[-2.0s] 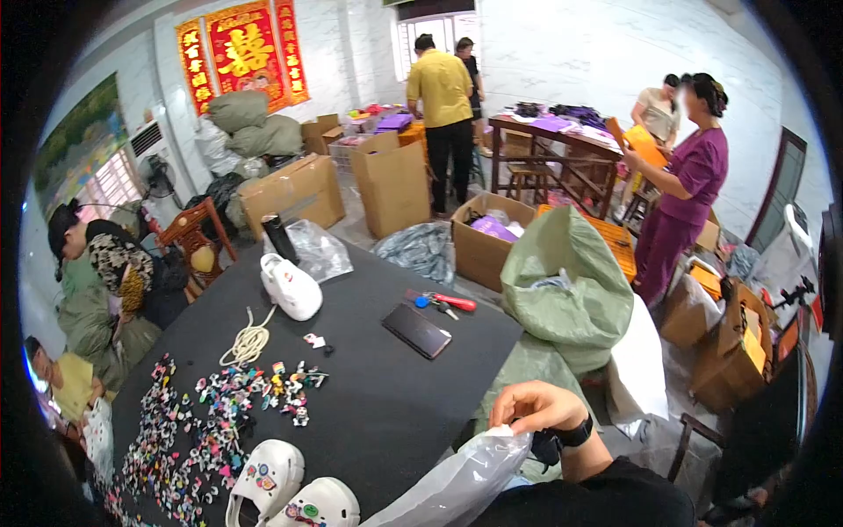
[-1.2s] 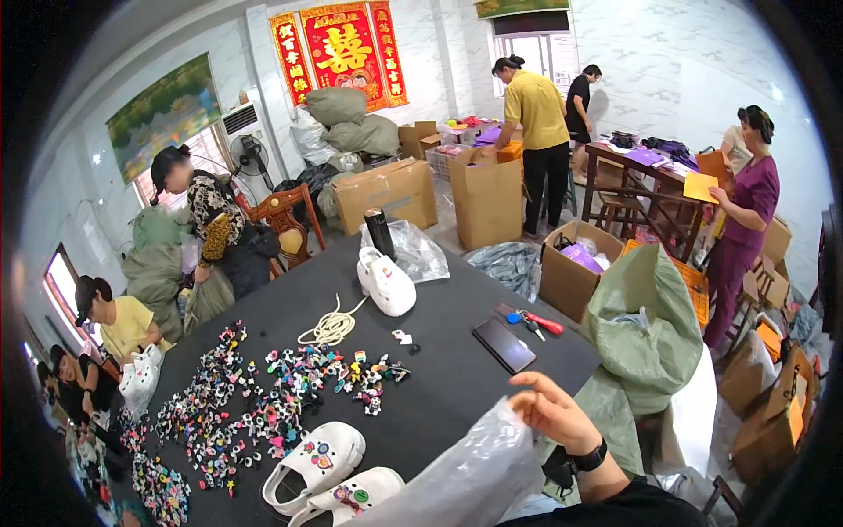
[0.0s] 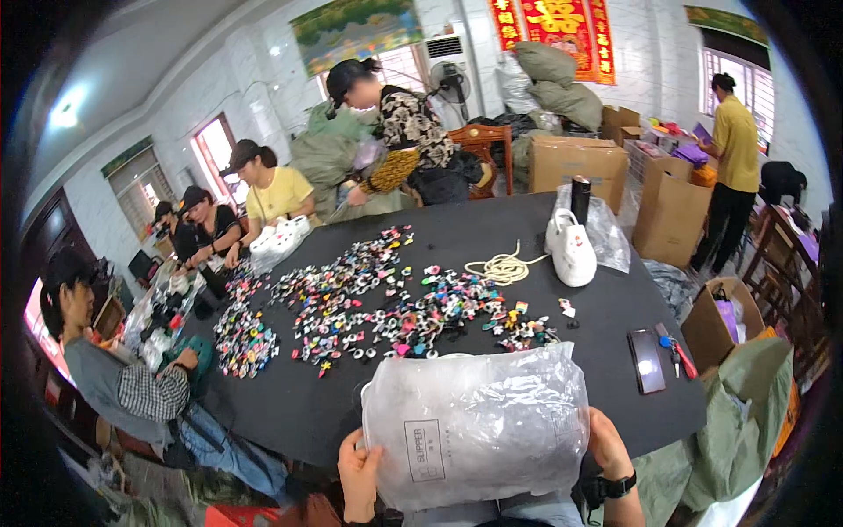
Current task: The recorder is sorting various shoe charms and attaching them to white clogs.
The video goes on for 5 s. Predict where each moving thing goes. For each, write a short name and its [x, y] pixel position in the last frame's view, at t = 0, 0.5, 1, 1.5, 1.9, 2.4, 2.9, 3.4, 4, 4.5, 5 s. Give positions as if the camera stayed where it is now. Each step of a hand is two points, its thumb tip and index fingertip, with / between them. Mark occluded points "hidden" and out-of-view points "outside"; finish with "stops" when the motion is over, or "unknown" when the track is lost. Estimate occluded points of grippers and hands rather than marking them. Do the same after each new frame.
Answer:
translucent plastic slipper bag: [474, 424] [481, 440] [484, 435] [497, 479] [491, 458] [470, 450] [511, 421] [535, 412] [500, 398] [505, 437] [495, 450]
left hand: [380, 449]/[365, 430] [392, 470]/[397, 458] [370, 493]/[355, 451] [346, 507]/[327, 491] [373, 442]/[357, 423] [356, 439]/[345, 424] [363, 440]/[359, 432] [397, 457]/[379, 444] [423, 468]/[404, 433] [420, 503]/[420, 471] outside/[430, 517]
right hand: [592, 414]/[576, 413] [593, 420]/[587, 422] [624, 433]/[622, 430] [647, 436]/[634, 436] [602, 400]/[598, 389] [578, 437]/[582, 400] [622, 416]/[602, 383] [545, 430]/[537, 421] [532, 453]/[521, 425] [526, 499]/[525, 471] outside/[552, 458]

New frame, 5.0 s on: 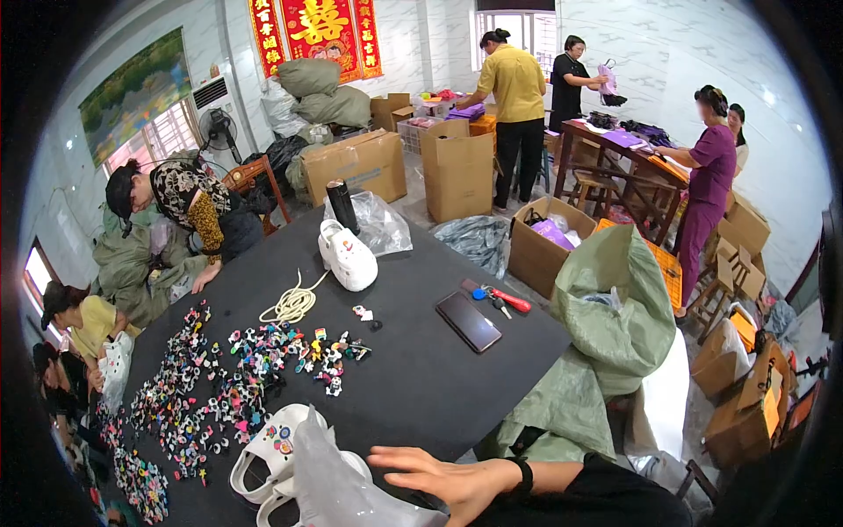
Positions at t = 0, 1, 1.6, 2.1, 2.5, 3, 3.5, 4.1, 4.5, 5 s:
translucent plastic slipper bag: [340, 490] [413, 506] [412, 497] [348, 467] [356, 470] [351, 479] [401, 514] [348, 518] [358, 518] [359, 519]
left hand: outside outside outside/[321, 515] outside/[318, 522] outside/[332, 507] outside outside outside/[316, 518] outside/[330, 523] outside/[332, 523]
right hand: outside/[384, 480] [425, 525]/[408, 514] [413, 519]/[391, 507] [390, 496]/[369, 466] [401, 514]/[374, 457] outside/[380, 508] [439, 521]/[399, 487] [381, 501]/[369, 484] [386, 499]/[366, 474] [393, 510]/[374, 481]

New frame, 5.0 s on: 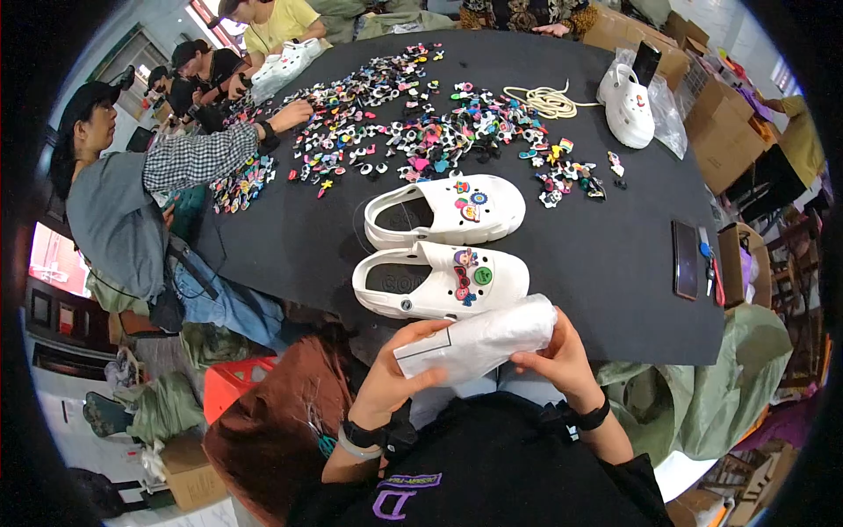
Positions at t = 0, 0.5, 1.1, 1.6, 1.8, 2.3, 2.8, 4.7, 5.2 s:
translucent plastic slipper bag: [477, 340] [428, 338] [315, 259] [373, 318] [381, 323] [304, 318] [325, 339] [413, 274] [413, 276]
white clog with blue flower and fruit charms: [445, 212] [445, 212] [445, 212] [430, 226] [420, 235] [416, 255] [416, 255] [422, 241] [421, 239]
white clog with green and red charms: [441, 281] [441, 281] [441, 281] [486, 284] [493, 288] [490, 290] [493, 294] [500, 294] [500, 294]
left hand: [450, 376]/[445, 322] [398, 365]/[397, 335] [318, 287]/[312, 274] [373, 345]/[383, 326] [377, 354]/[388, 332] [297, 354]/[285, 333] [317, 370]/[306, 349] [394, 328]/[403, 294] [420, 313]/[398, 289]
right hand: [515, 358]/[523, 315] [479, 348]/[482, 310] [395, 261]/[364, 218] [427, 301]/[359, 299] [450, 314]/[383, 298] [464, 330]/[415, 312] [495, 281]/[469, 259] [414, 242]/[403, 233] [416, 243]/[406, 238]

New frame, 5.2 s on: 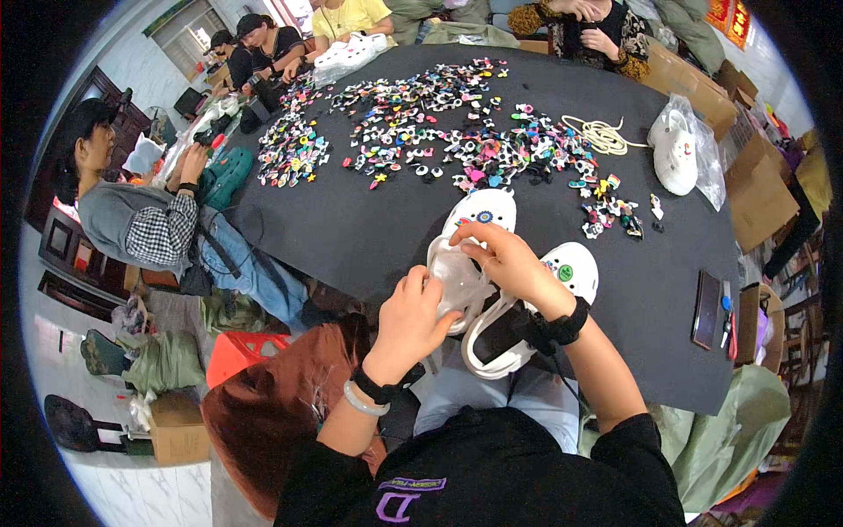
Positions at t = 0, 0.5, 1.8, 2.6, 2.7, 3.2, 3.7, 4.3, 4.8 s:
teal-handled scissors: [324, 430] [324, 430] [324, 430] [324, 430] [324, 430] [324, 427] [319, 435] [272, 439] [314, 392]
left hand: [455, 318]/[438, 290] [444, 309]/[452, 295] [457, 310]/[457, 278] [341, 436]/[340, 434] [334, 447]/[331, 446] [338, 438]/[331, 439] [341, 450]/[333, 445] [277, 454]/[280, 447] [324, 404]/[327, 393]
right hand: [465, 250]/[457, 244] [465, 248]/[457, 238] [491, 278]/[482, 263] [520, 365]/[515, 360] [523, 362]/[521, 359] [546, 359]/[548, 359] [543, 352]/[542, 352] [542, 356]/[536, 351] [515, 376]/[510, 367]

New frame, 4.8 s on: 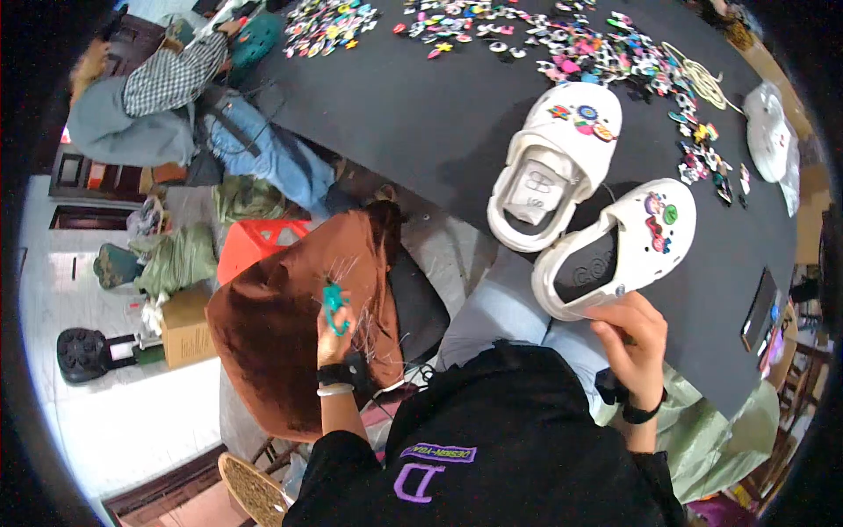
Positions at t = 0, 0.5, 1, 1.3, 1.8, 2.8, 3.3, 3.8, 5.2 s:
teal-handled scissors: [333, 303] [469, 359] [483, 342] [478, 343] [357, 304] [375, 301] [340, 324] [332, 332] [392, 314]
left hand: [343, 310]/[346, 295] [454, 396]/[470, 349] [480, 368]/[488, 336] [475, 358]/[480, 340] [357, 294]/[364, 298] [398, 303]/[396, 298] [348, 325]/[341, 330] [343, 339]/[334, 337] [399, 320]/[388, 315]
right hand: [593, 325]/[592, 314] [573, 324]/[574, 315] [559, 344]/[559, 336] [557, 347]/[559, 338] [471, 402]/[479, 393] [443, 349]/[419, 326] [509, 322]/[501, 288] [529, 328]/[524, 302] [535, 330]/[529, 308]

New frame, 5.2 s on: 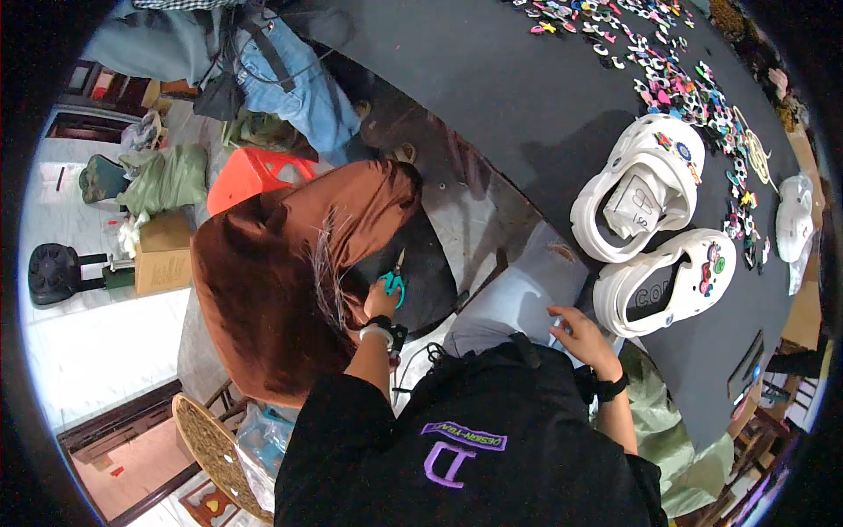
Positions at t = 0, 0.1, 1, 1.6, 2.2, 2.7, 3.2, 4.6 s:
left hand: [399, 289]/[387, 280] [400, 286]/[385, 278] [356, 327]/[354, 324] [338, 316]/[336, 316] [337, 297]/[332, 299] [342, 302]/[341, 301] [357, 292]/[338, 292] [332, 294]/[334, 288]

